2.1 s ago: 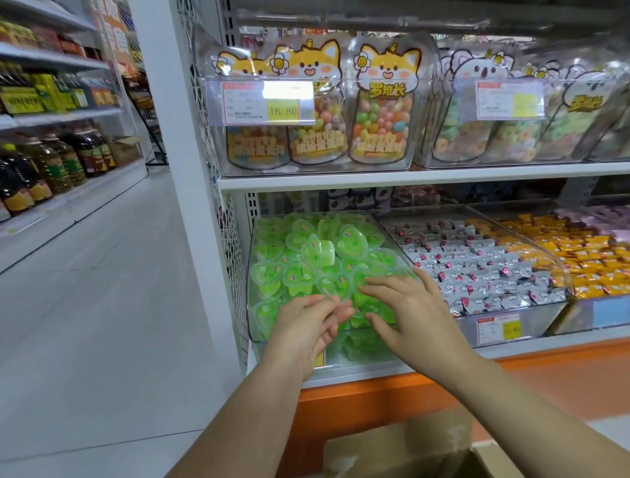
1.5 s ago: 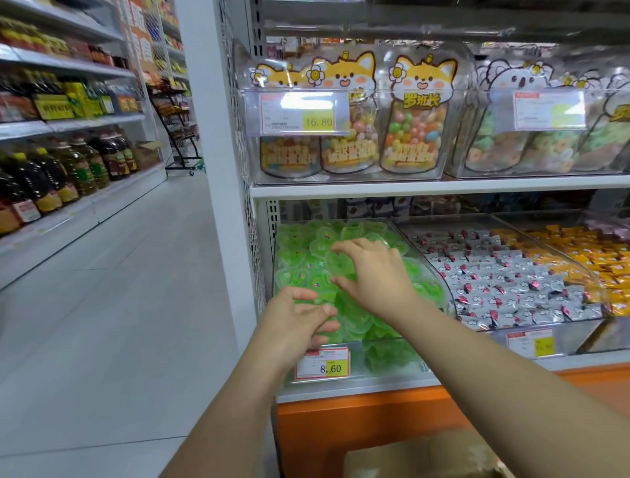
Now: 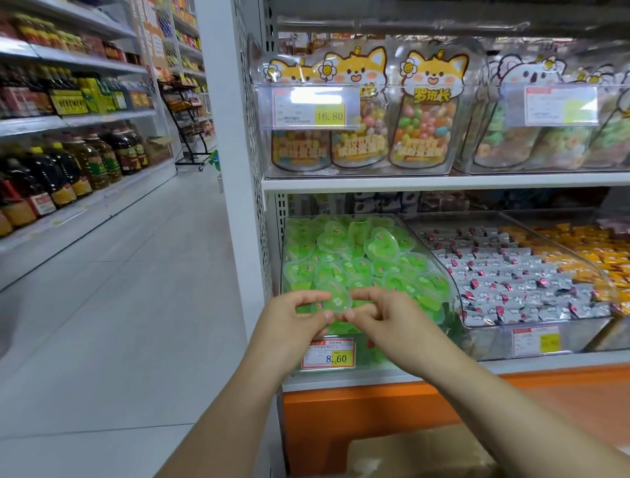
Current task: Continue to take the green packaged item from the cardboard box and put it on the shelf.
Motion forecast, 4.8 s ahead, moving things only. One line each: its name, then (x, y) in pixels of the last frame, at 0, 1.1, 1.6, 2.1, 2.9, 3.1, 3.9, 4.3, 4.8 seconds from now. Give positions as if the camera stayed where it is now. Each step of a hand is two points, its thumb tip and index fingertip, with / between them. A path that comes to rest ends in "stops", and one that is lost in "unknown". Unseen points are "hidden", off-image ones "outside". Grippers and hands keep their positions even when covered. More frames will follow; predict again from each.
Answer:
green jelly cup: (382, 245) (382, 245) (378, 243) (317, 265) (298, 293) (299, 294) hidden hidden hidden
heart-shaped green jelly cup: (358, 235) (358, 235) (358, 235) (358, 235) (358, 235) (358, 235) (348, 231) (343, 230) (353, 256)
left hand: (330, 312)/(332, 292) (337, 304)/(329, 280) (299, 296)/(304, 277) (306, 298)/(293, 255) (295, 302)/(293, 275) (302, 301)/(297, 267) (315, 283)/(322, 260) (311, 277)/(321, 258) (355, 264)/(347, 235)
right hand: (341, 308)/(341, 288) (382, 304)/(366, 282) (379, 242)/(385, 222) (316, 259)/(327, 251) (302, 289)/(312, 264) (326, 314)/(327, 294) (332, 250)/(339, 216) (335, 235)/(331, 217) (361, 256)/(359, 244)

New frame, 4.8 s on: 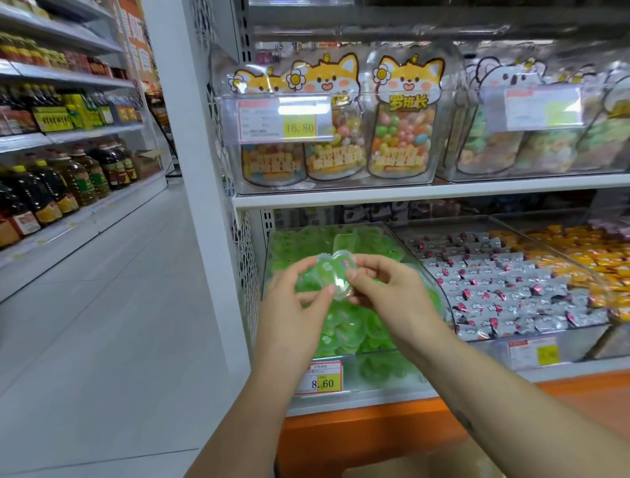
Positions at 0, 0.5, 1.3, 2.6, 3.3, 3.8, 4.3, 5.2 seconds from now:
heart-shaped green jelly cup: (335, 273) (395, 253) (375, 219) stops
green jelly cup: (345, 243) (345, 243) (354, 237) (350, 237) (386, 253) (354, 218) stops
left hand: (336, 282)/(326, 252) (402, 266)/(401, 243) (360, 241)/(365, 220) (357, 245)/(353, 219) (383, 257)/(370, 244) (342, 227)/(346, 218) (344, 222)/(346, 217) (352, 228)/(345, 216)
right hand: (344, 272)/(342, 259) (412, 257)/(408, 240) (389, 222)/(385, 206) (387, 235)/(381, 218) (396, 249)/(397, 249) (397, 235)/(387, 224) (377, 227)/(372, 203) (389, 230)/(371, 211)

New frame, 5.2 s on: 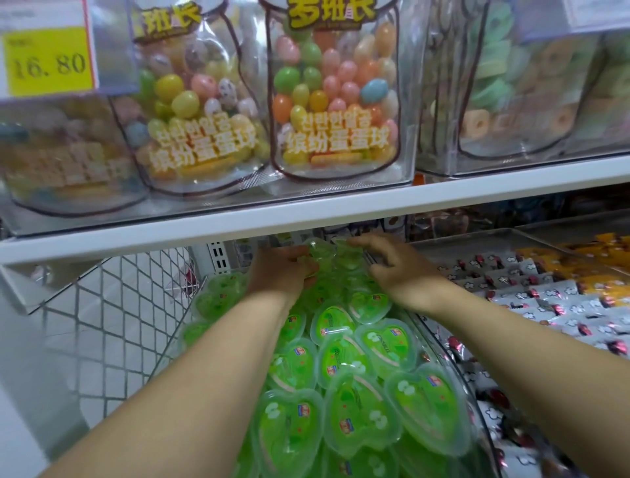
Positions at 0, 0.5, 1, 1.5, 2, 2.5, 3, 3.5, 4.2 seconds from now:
left hand: (317, 264)/(309, 246) (306, 268)/(305, 249) outside outside outside outside outside outside outside
right hand: (371, 262)/(344, 236) (381, 279)/(358, 241) outside outside outside outside outside outside outside

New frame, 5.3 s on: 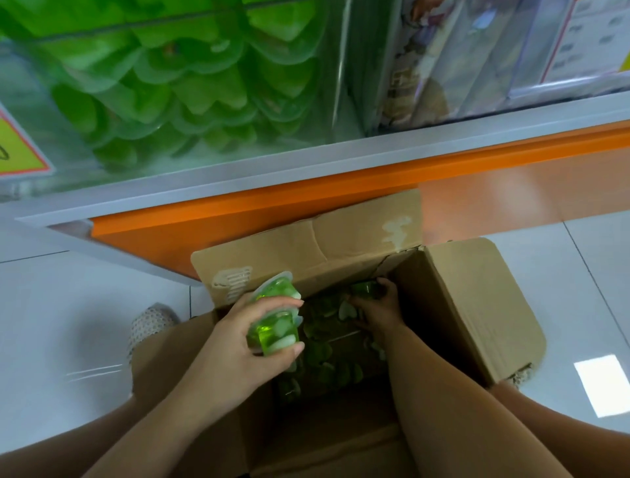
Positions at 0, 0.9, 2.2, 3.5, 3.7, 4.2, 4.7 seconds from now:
green jelly cup: (276, 332) (286, 325) hidden outside outside hidden hidden
green jelly cup: (276, 290) (286, 283) hidden outside outside hidden hidden
heart-shaped green jelly cup: (366, 289) (340, 293) hidden hidden hidden hidden hidden
left hand: (304, 351)/(307, 301) (315, 341)/(319, 296) unknown
right hand: (345, 296)/(372, 278) (329, 293)/(339, 284) unknown

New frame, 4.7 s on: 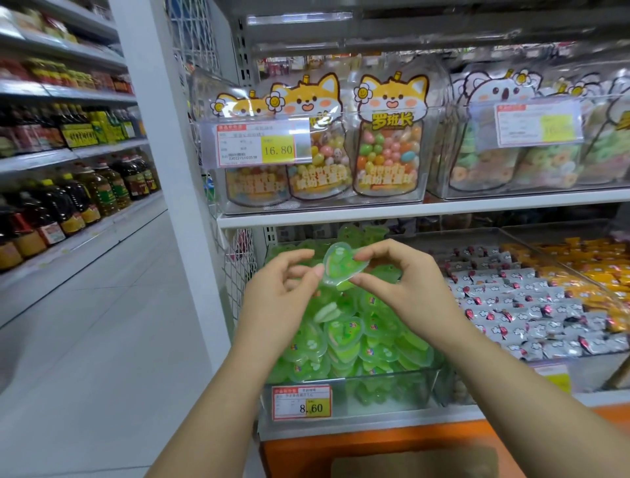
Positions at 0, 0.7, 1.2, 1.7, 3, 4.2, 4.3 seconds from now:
heart-shaped green jelly cup: (342, 264) (337, 260) (325, 236) (322, 231) (333, 233) hidden hidden
green jelly cup: (385, 274) (376, 266) (368, 236) (362, 234) (379, 233) hidden hidden
left hand: (321, 267)/(320, 250) (338, 270)/(341, 247) (316, 241)/(315, 224) (316, 243)/(312, 227) (319, 237)/(316, 243) (295, 246)/(293, 246) (290, 245)/(294, 243)
right hand: (349, 278)/(354, 260) (352, 269)/(339, 241) (357, 243)/(345, 221) (357, 239)/(345, 222) (376, 260)/(369, 255) (307, 268)/(304, 233) (310, 269)/(312, 230)

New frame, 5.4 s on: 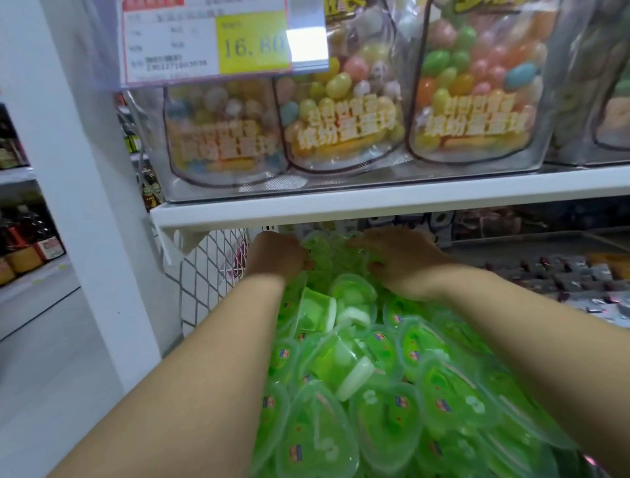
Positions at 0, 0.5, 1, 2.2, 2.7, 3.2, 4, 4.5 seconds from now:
green jelly cup: (315, 311) (315, 311) (315, 311) (315, 311) (315, 311) (315, 311) (300, 311) (319, 293)
left hand: (299, 236)/(298, 243) (279, 251)/(283, 240) (273, 316)/(285, 281) unknown
right hand: (366, 260)/(336, 233) (360, 282)/(342, 257) (344, 282)/(343, 269) (331, 253)/(321, 230) (337, 267)/(316, 244) (347, 283)/(322, 258) (286, 301)/(293, 279) (323, 278)/(332, 264)

